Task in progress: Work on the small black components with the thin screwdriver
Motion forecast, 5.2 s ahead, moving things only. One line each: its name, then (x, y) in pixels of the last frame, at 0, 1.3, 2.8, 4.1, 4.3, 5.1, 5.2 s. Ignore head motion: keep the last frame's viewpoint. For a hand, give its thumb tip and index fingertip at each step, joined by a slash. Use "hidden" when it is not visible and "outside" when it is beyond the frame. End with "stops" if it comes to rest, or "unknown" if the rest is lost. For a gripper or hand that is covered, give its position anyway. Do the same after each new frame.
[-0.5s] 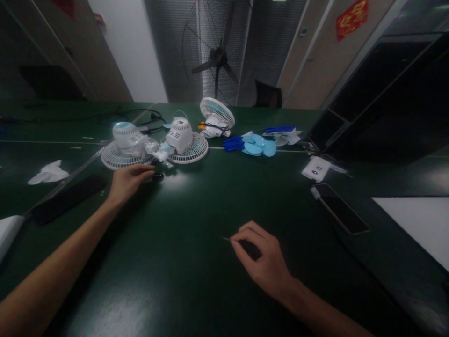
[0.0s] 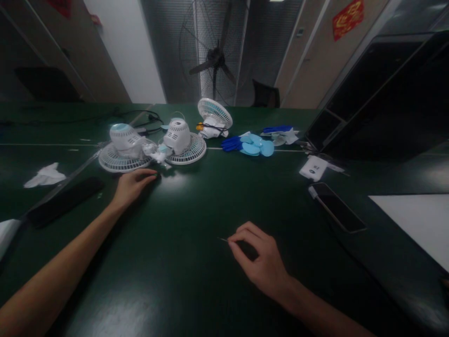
thin black-handled screwdriver: (241, 246) (239, 247) (240, 245) (245, 239) stops
small black plastic housing: (155, 178) (160, 181) (209, 234) (215, 238) (221, 232) (183, 202) (179, 199)
tiny green circuit board: (159, 173) (163, 178) (215, 235) (227, 236) hidden hidden hidden
left hand: (156, 178)/(156, 173) (161, 180)/(161, 177) (219, 246)/(219, 241) (221, 250)/(224, 235) (222, 258)/(232, 237) (173, 187)/(176, 184) (173, 187)/(176, 184)
right hand: (234, 242)/(229, 245) (232, 243)/(228, 246) (236, 243)/(233, 246) (236, 236)/(233, 240) (239, 232)/(237, 236) stops

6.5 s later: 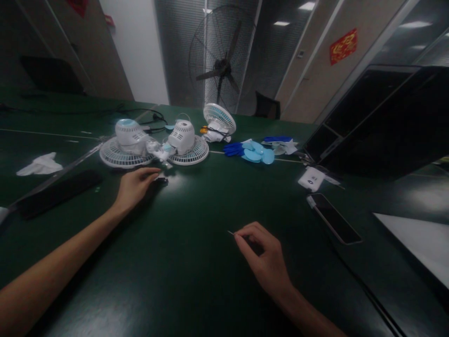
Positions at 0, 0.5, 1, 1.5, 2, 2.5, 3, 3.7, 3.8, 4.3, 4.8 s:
thin black-handled screwdriver: (246, 242) (246, 241) (246, 241) (246, 241) (246, 241) (243, 243) (242, 250) (236, 250) (237, 250) (248, 243) (248, 240)
small black plastic housing: (161, 181) (161, 180) (161, 181) (162, 181) (166, 182) (188, 198) (210, 236) (211, 242) (213, 242) (214, 243) (219, 239)
tiny green circuit board: (163, 173) (165, 178) hidden hidden hidden hidden (215, 237) (218, 243) (221, 245) hidden hidden
left hand: (158, 175)/(159, 172) (163, 180)/(164, 175) (163, 182)/(164, 177) (164, 181)/(166, 179) (161, 186)/(169, 178) (186, 203)/(191, 203) (212, 246)/(220, 235) (218, 256)/(224, 241) (218, 257)/(226, 241) (217, 255)/(227, 242) (218, 254)/(233, 241)
right hand: (240, 235)/(236, 241) (239, 237)/(236, 242) (240, 237)/(236, 241) (240, 236)/(237, 242) (240, 236)/(236, 241) (237, 239)/(233, 242) (236, 246)/(234, 250) (231, 248)/(226, 249) (230, 248)/(225, 249) (240, 237)/(237, 241) (241, 235)/(239, 239)

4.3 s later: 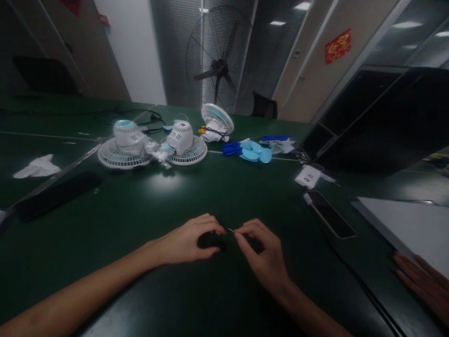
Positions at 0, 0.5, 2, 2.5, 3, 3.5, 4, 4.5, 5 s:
thin black-handled screwdriver: (247, 240) (248, 237) (247, 239) (248, 239) (246, 239) (243, 240) (239, 246) (239, 247) (241, 239)
small black plastic housing: (214, 241) (219, 236) (161, 181) (163, 179) (162, 180) (192, 206) (211, 235) stops
tiny green circuit board: hidden hidden (154, 167) (165, 174) (179, 189) (196, 206) (216, 237) (216, 236) hidden
left hand: (217, 252)/(227, 240) (218, 251)/(233, 239) (150, 173)/(150, 168) (162, 180)/(161, 170) (166, 181)/(164, 172) (193, 210)/(201, 196) (214, 243)/(227, 226) (215, 244)/(228, 228) (214, 242)/(227, 223)
right hand: (239, 234)/(236, 238) (240, 233)/(239, 237) (241, 234)/(237, 238) (240, 233)/(238, 238) (240, 234)/(236, 238) (236, 238)/(232, 240) (235, 244)/(231, 246) (234, 244)/(231, 248) (236, 236)/(232, 240)

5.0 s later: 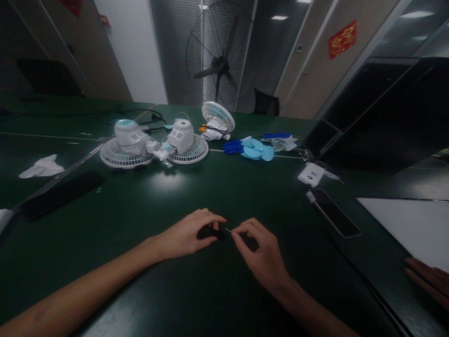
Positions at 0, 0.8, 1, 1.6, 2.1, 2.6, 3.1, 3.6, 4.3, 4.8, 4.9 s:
small black plastic housing: (212, 232) (159, 177) (158, 175) (158, 176) (158, 174) (158, 175) (191, 202) (209, 232) (211, 238) (172, 182) (154, 173)
tiny green circuit board: hidden hidden hidden (153, 170) (163, 170) (162, 171) (194, 203) (215, 233) (216, 240) hidden hidden
left hand: (216, 241)/(228, 222) (158, 180)/(157, 176) (156, 180)/(150, 173) (150, 172)/(147, 169) (159, 175)/(158, 170) (160, 177)/(160, 171) (189, 206)/(191, 203) (215, 240)/(217, 235) (214, 252)/(222, 241) (173, 184)/(172, 182) (154, 176)/(154, 173)

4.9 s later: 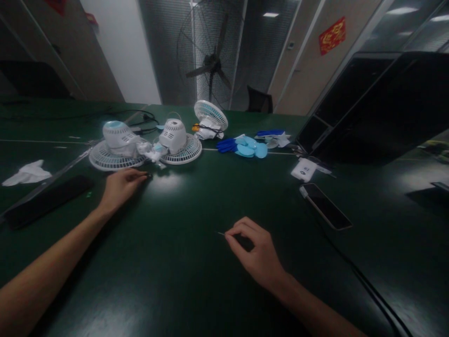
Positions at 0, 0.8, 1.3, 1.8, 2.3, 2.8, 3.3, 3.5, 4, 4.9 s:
small black plastic housing: (147, 175) (141, 174) (143, 175) (143, 176) (145, 177) (202, 223) (207, 234) (206, 235) (209, 237) (139, 178)
left hand: (147, 178)/(146, 174) (135, 178)/(142, 172) (140, 175)/(142, 170) (143, 181)/(146, 173) (148, 177)/(145, 174) (204, 226)/(207, 222) (212, 242)/(220, 233) (212, 245)/(221, 234) (213, 249)/(226, 231) (142, 182)/(136, 181)

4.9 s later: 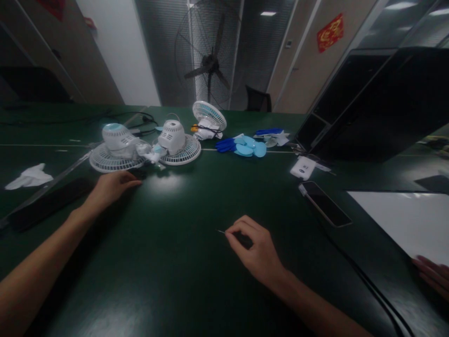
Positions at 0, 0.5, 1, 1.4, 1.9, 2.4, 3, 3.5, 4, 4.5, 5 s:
small black plastic housing: (139, 180) (139, 181) (139, 181) (140, 180) (140, 178) (143, 177) (199, 214) (205, 230) (209, 235) (211, 234) hidden
tiny green circuit board: hidden hidden hidden hidden hidden hidden (203, 213) (211, 230) (203, 260) hidden hidden
left hand: (141, 183)/(136, 182) (142, 173)/(137, 169) (140, 174)/(135, 167) (145, 175)/(138, 170) (142, 176)/(137, 171) (148, 175)/(144, 173) (199, 218)/(212, 202) (210, 236)/(223, 216) (212, 244)/(226, 223) (206, 283)/(222, 233) (208, 251)/(210, 249)

